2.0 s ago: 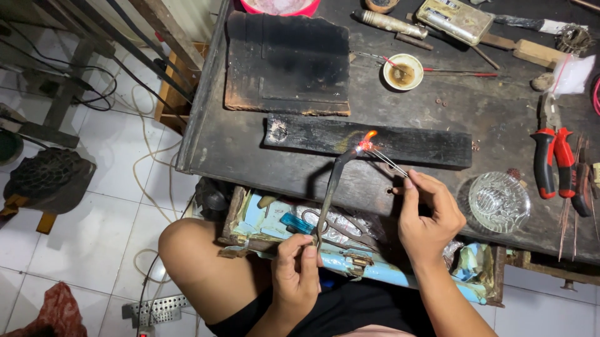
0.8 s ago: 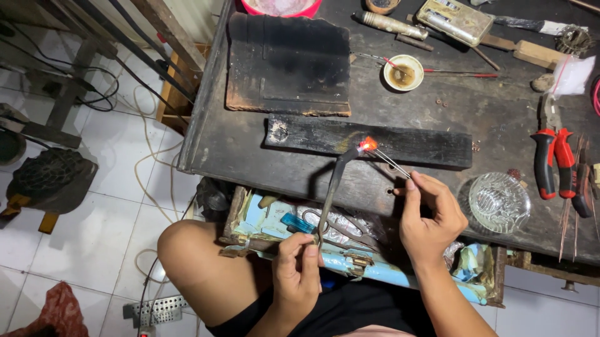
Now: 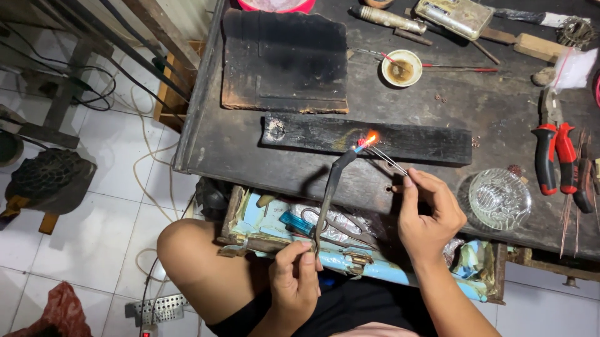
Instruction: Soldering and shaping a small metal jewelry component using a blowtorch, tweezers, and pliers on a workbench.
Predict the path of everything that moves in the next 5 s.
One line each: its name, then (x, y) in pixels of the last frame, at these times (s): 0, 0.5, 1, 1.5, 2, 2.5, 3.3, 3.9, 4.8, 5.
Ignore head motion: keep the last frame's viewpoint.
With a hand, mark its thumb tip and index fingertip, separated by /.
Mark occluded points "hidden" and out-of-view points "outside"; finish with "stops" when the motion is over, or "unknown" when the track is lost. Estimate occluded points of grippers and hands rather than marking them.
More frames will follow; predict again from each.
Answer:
blowtorch with curved neck: (328, 195) (328, 193) (328, 192) (189, 203) (184, 55) hidden hidden hidden hidden hidden
metal tweezers: (392, 163) (391, 163) (391, 165) (392, 168) (398, 173) (389, 189) (345, 130) (346, 126) (343, 129) (341, 129)
left hand: (311, 259)/(308, 245) (313, 255)/(310, 241) (313, 251)/(310, 239) (168, 203)/(175, 197) (167, 70)/(175, 76) (199, 147)/(202, 145) (323, 130)/(335, 122) (325, 125)/(338, 119) (323, 128)/(337, 121) (320, 129)/(337, 123)
right hand: (411, 180)/(414, 174) (410, 181)/(413, 173) (410, 183)/(413, 177) (409, 184)/(414, 178) (403, 187)/(411, 197) (396, 204)/(398, 221) (384, 252)/(390, 247) (381, 250)/(385, 248) stops

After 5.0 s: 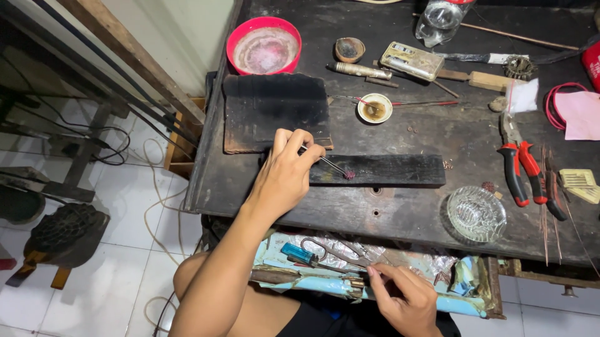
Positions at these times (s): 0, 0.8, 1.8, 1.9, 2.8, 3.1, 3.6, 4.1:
metal tweezers: (324, 160) (356, 195) (405, 248) (407, 252) (406, 255) (404, 252) (412, 258) (415, 259)
small metal jewelry piece: (349, 175) (372, 164) (392, 213) (394, 219) (394, 220) (389, 212) (396, 224) (402, 228)
left hand: (307, 161)/(320, 155) (348, 208)/(351, 201) (415, 272)/(406, 270) (415, 273)/(408, 270) (415, 277)/(408, 275) (410, 276)/(406, 276) (420, 278)/(414, 279) (419, 279)/(417, 280)
right hand: (373, 271)/(375, 267) (377, 271)/(379, 265) (421, 283)/(422, 274) (420, 283)/(419, 272) (421, 288)/(423, 279) (426, 296)/(430, 285) (430, 280)/(429, 259) (421, 271)/(408, 264)

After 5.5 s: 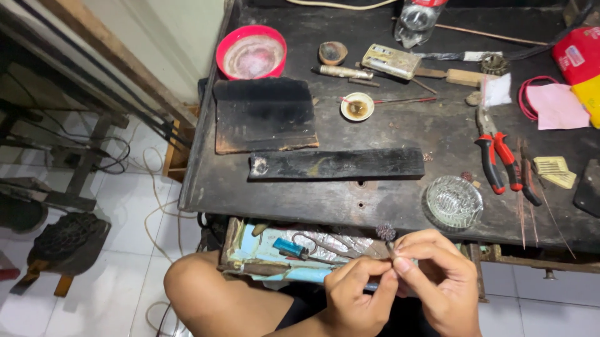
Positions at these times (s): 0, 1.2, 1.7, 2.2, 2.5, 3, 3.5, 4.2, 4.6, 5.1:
metal tweezers: (393, 252) (371, 242) (383, 227) (391, 203) (395, 197) (408, 198) (422, 188) (425, 193) (422, 193) (419, 193)
small metal jewelry piece: (385, 232) (363, 217) (374, 198) (375, 178) (382, 174) (395, 175) (412, 164) (410, 171) (408, 171) (403, 172)
small red-handled needle-nose pliers: hidden hidden hidden hidden hidden (312, 237) (364, 163) (366, 167) (362, 168) (358, 170)
left hand: (394, 272)/(392, 268) (373, 259)/(374, 256) (310, 241)/(313, 237) (297, 258)/(291, 253) (286, 238)/(285, 233) (306, 248)/(313, 235) (361, 176)/(374, 165) (358, 173)/(366, 172) (353, 174)/(362, 177) (351, 176)/(345, 194)
right hand: (401, 266)/(396, 262) (383, 269)/(385, 246) (388, 240)/(384, 231) (398, 216)/(396, 211) (403, 211)/(400, 208) (417, 211)/(413, 207) (426, 201)/(428, 198) (432, 206)/(432, 203) stops

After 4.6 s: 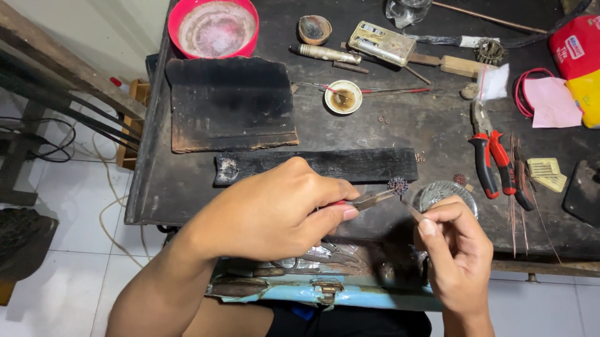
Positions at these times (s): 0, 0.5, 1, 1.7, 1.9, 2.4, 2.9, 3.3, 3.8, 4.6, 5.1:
metal tweezers: (414, 212) (411, 212) (409, 212) (408, 212) (408, 212) (408, 212) (407, 212) (405, 209) (374, 209) (329, 220) (348, 214)
small metal jewelry piece: (398, 185) (393, 187) (391, 187) (390, 187) (391, 187) (391, 186) (391, 187) (388, 184) (357, 187) (313, 202) (338, 191)
small red-handled needle-nose pliers: (353, 203) (348, 206) (347, 206) (347, 205) (348, 204) (348, 203) (348, 205) (346, 203) (315, 207) (271, 230) (269, 230)
left hand: (343, 214)/(352, 213) (340, 216)/(331, 234) (339, 216)/(318, 240) (339, 213)/(322, 237) (338, 211)/(320, 233) (340, 209)/(319, 231) (339, 213)/(318, 232) (339, 212)/(315, 237) (313, 214)/(297, 237) (279, 231)/(265, 252) (277, 230)/(261, 253)
right hand: (424, 226)/(425, 225) (421, 227)/(421, 225) (420, 228)/(420, 225) (419, 227)/(418, 225) (420, 227)/(419, 225) (419, 227)/(418, 225) (418, 227)/(418, 225) (414, 225)/(414, 223) (386, 223)/(385, 225) (342, 232)/(343, 235) (358, 231)/(358, 234)

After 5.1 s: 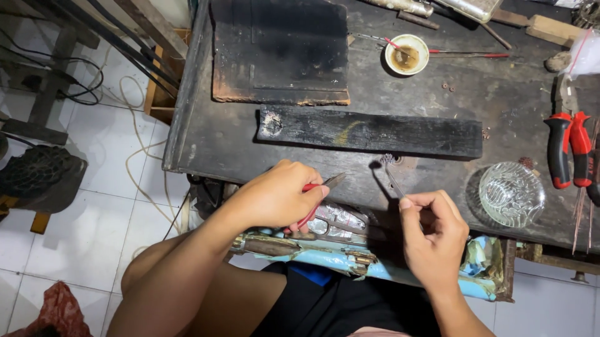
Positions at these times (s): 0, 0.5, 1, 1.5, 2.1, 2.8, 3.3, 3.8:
metal tweezers: (396, 185) (397, 190) (373, 184) (345, 123) (357, 125) (357, 141) (350, 142) (338, 134)
small metal jewelry piece: (386, 159) (386, 163) (376, 156) (375, 125) (369, 138) (377, 133) (373, 135) (370, 136)
small red-handled needle-nose pliers: (316, 192) (323, 218) (324, 225) (327, 234) stops
left hand: (320, 193)/(303, 214) (312, 233)/(314, 227) (368, 211)/(370, 192) (322, 122)/(332, 121) (344, 112)/(348, 116) (333, 155)/(344, 135) (325, 157)/(336, 139) (313, 136)/(322, 133)
right hand: (406, 204)/(405, 207) (407, 206)/(404, 206) (371, 204)/(367, 195) (396, 241)/(395, 227) (428, 243)/(433, 240) stops

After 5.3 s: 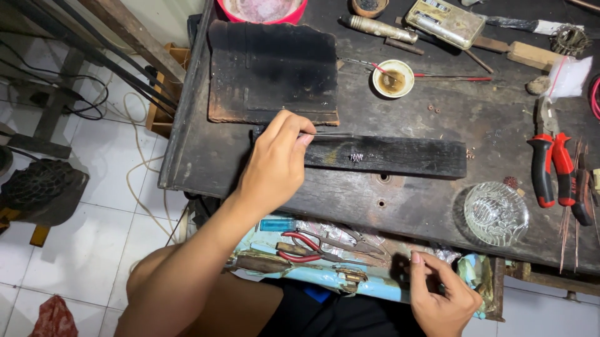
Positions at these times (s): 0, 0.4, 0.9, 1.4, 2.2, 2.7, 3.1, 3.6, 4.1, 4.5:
metal tweezers: (324, 134) (331, 179) (331, 197) (330, 196) (335, 156) (338, 160) (341, 161) (341, 161) (342, 160) hidden
left hand: (304, 140)/(311, 133) (310, 187)/(313, 180) (314, 207)/(319, 201) (313, 206)/(319, 200) (314, 165)/(324, 153) (317, 172)/(327, 158) (322, 172)/(332, 160) (323, 172)/(330, 162) (323, 171)/(330, 161) (327, 183)/(334, 172)
right hand: (420, 257)/(424, 257) (414, 261)/(417, 257) (392, 263)/(395, 258) (389, 262)/(393, 255) (307, 244)/(325, 186) (302, 240)/(329, 179) (299, 240)/(325, 181) (299, 240)/(326, 180) (299, 241)/(326, 180) (315, 235)/(335, 196)

